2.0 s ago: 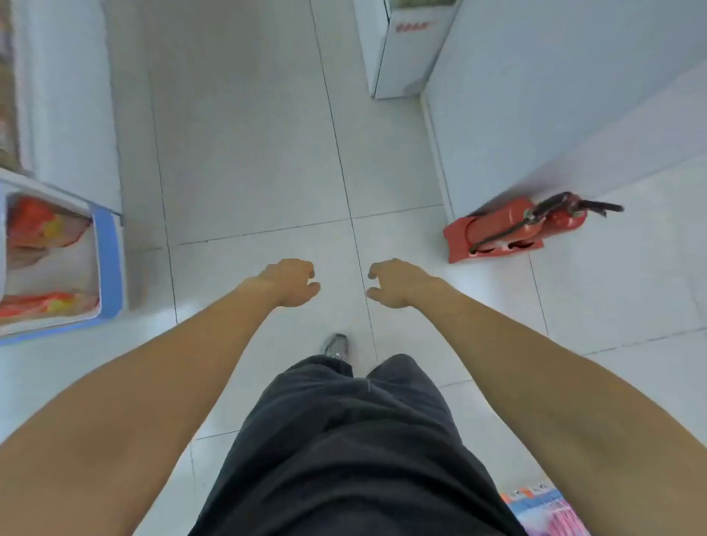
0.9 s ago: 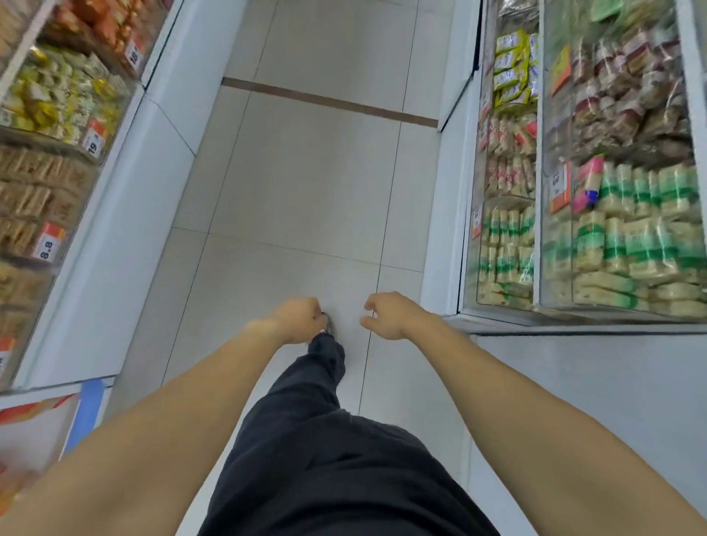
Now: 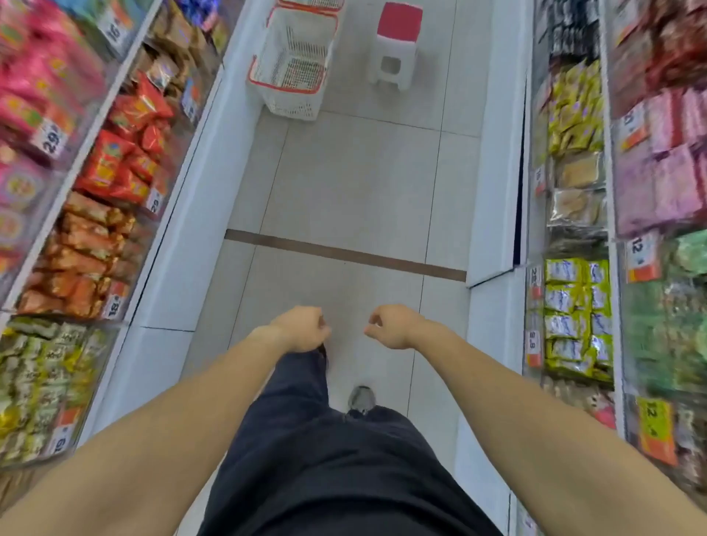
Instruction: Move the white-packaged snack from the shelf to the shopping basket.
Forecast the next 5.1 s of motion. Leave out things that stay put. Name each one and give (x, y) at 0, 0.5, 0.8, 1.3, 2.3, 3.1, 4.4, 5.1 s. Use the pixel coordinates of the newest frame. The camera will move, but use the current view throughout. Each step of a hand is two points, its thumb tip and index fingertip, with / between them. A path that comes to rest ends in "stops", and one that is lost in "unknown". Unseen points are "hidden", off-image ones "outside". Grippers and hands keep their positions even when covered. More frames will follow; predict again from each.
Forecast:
left hand: (327, 328)/(318, 330) (353, 130)/(344, 139) (401, 54)/(392, 64) outside outside outside outside outside
right hand: (366, 328)/(377, 327) (381, 129)/(386, 139) (429, 59)/(430, 71) outside outside outside outside outside

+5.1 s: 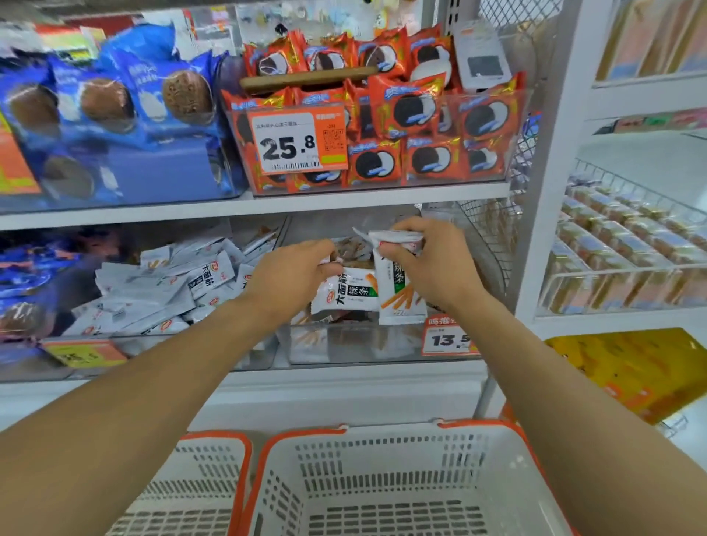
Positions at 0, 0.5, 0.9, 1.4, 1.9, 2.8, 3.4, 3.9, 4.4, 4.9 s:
bunch of white and brown snack packets: (370, 282) (351, 292) (374, 430) (379, 523) (379, 523) (379, 523) (379, 523) (379, 523) (379, 523) hidden
bunch of white and brown snack packets: hidden hidden (361, 302) (361, 302) (373, 289) (360, 293) (355, 297) (355, 267) (376, 481) outside
left hand: (338, 261)/(328, 261) (317, 261)/(314, 255) (324, 400)/(323, 397) (359, 398)/(359, 387) (370, 321)/(357, 266) (346, 313)/(346, 285) (341, 314)/(341, 298) (335, 266)/(327, 251) (373, 473)/(363, 457) (350, 297)/(346, 296)
right hand: (381, 244)/(386, 239) (347, 281)/(341, 253) (347, 400)/(360, 382) (372, 402)/(371, 383) (386, 312)/(399, 255) (371, 324)/(361, 270) (364, 327)/(363, 283) (362, 287)/(359, 242) (392, 491)/(396, 457) (392, 288)/(391, 284)

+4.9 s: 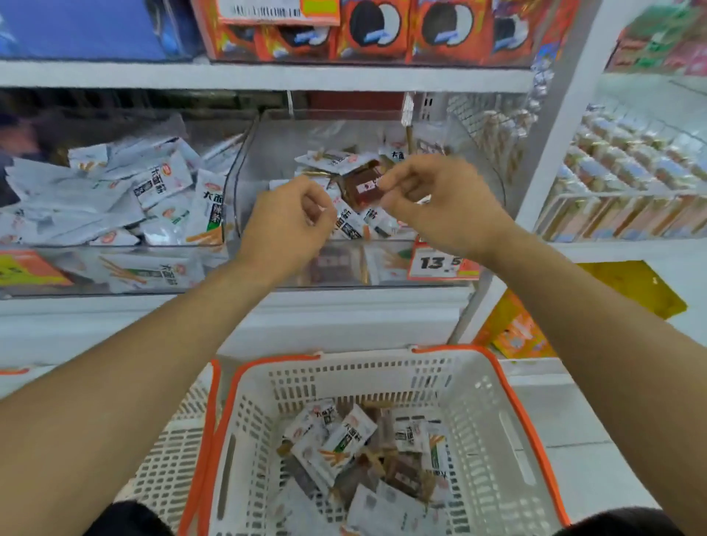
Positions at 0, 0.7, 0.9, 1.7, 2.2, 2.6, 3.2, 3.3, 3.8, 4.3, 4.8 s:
bunch of white and brown snack packets: (362, 201) (356, 209) (357, 206) (366, 197) (360, 195) (348, 196) (326, 139) (327, 155) (351, 394) (359, 494) hidden
bunch of white and brown snack packets: hidden hidden hidden hidden hidden hidden hidden hidden (344, 205) (344, 205) (356, 191)
left hand: (334, 210)/(330, 208) (351, 243)/(339, 203) (348, 239)/(336, 195) (353, 218)/(340, 186) (347, 219)/(333, 184) (335, 217)/(323, 190) (301, 124)/(280, 108) (302, 128)/(281, 109) (324, 352)/(293, 347) (334, 283)/(330, 286) (340, 202)/(331, 152)
right hand: (385, 198)/(384, 194) (371, 223)/(369, 176) (369, 233)/(372, 168) (386, 197)/(396, 166) (382, 216)/(383, 170) (375, 207)/(381, 177) (395, 139)/(425, 96) (404, 158)/(440, 116) (369, 370)/(383, 331) (360, 305)/(359, 292) (386, 203)/(385, 145)

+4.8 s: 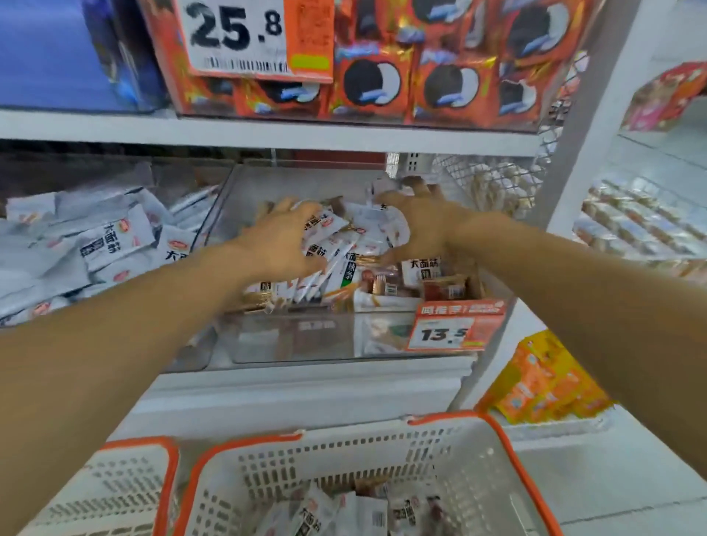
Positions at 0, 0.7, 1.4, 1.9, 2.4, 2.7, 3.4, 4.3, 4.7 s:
bunch of white and brown snack packets: (345, 249) (330, 258) (350, 237) (349, 372) (325, 516) outside hidden hidden hidden
bunch of white and brown snack packets: hidden hidden hidden hidden (324, 296) (324, 296) (324, 296) (325, 274) (321, 275)
left hand: (327, 262)/(317, 207) (318, 286)/(316, 218) (333, 212)/(351, 154) (318, 338)/(375, 285) (314, 510)/(325, 443) (331, 435)/(331, 391) (321, 274)/(317, 248) (324, 306)/(316, 271) (308, 313)/(314, 264)
right hand: (378, 262)/(375, 200) (345, 298)/(343, 237) (386, 212)/(397, 195) (406, 380)/(420, 330) (341, 516)/(365, 464) (346, 413)/(360, 393) (404, 312)/(386, 271) (321, 295)/(333, 256) (321, 305)/(334, 262)

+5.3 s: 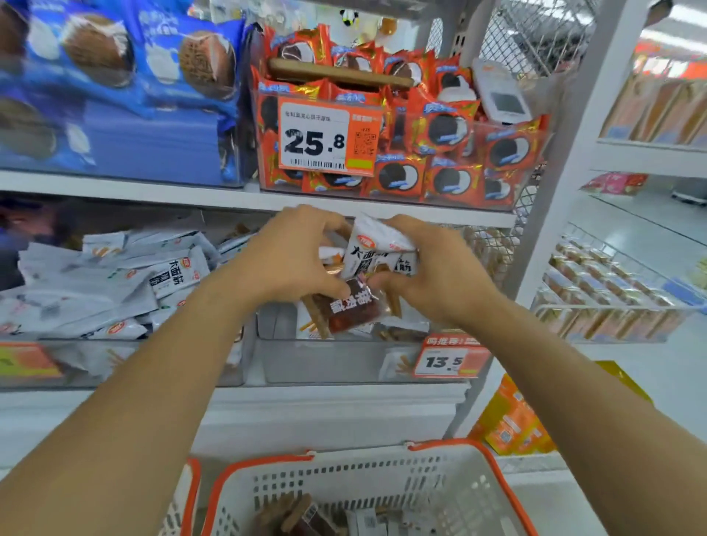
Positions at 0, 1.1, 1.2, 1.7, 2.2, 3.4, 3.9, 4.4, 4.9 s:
bunch of white snack packets: (369, 276) (369, 276) (366, 291) (357, 296) (355, 305) (366, 302) (349, 469) outside outside
bunch of brown and white snack packets: hidden hidden hidden hidden hidden hidden (389, 346) (389, 346) (396, 331)
left hand: (350, 297)/(355, 250) (368, 311)/(346, 292) (365, 318)/(335, 283) (362, 304)/(328, 296) (373, 310)/(342, 299) (374, 320)/(362, 298) (356, 516)/(338, 472) (356, 325)/(357, 334) (400, 337)/(378, 315)
right hand: (368, 278)/(375, 240) (400, 291)/(406, 259) (391, 283)/(403, 239) (372, 303)/(395, 246) (376, 321)/(378, 285) (418, 333)/(433, 272) (387, 493)/(387, 445) (424, 307)/(423, 296) (417, 339)/(394, 310)

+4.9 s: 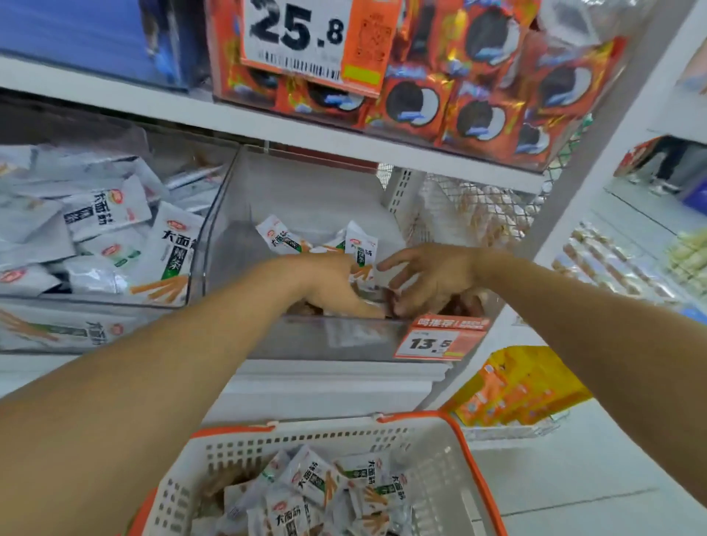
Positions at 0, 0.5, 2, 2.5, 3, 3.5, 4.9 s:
bunch of brown and white snack packets: (381, 304) (390, 299) (395, 358) outside hidden hidden hidden
small bunch of white snack packets: (331, 243) (331, 243) (331, 243) (331, 243) (329, 262) (325, 265) (316, 508)
left hand: (386, 313)/(362, 283) (358, 314)/(352, 292) (363, 331)/(353, 277) (335, 314)/(330, 315) (315, 280)/(301, 234) (324, 306)/(317, 274) outside/(297, 511)
right hand: (404, 315)/(380, 278) (454, 310)/(417, 284) (415, 374)/(405, 283) (378, 325)/(381, 311) (325, 273)/(349, 227) (327, 288)/(316, 272) outside/(315, 514)

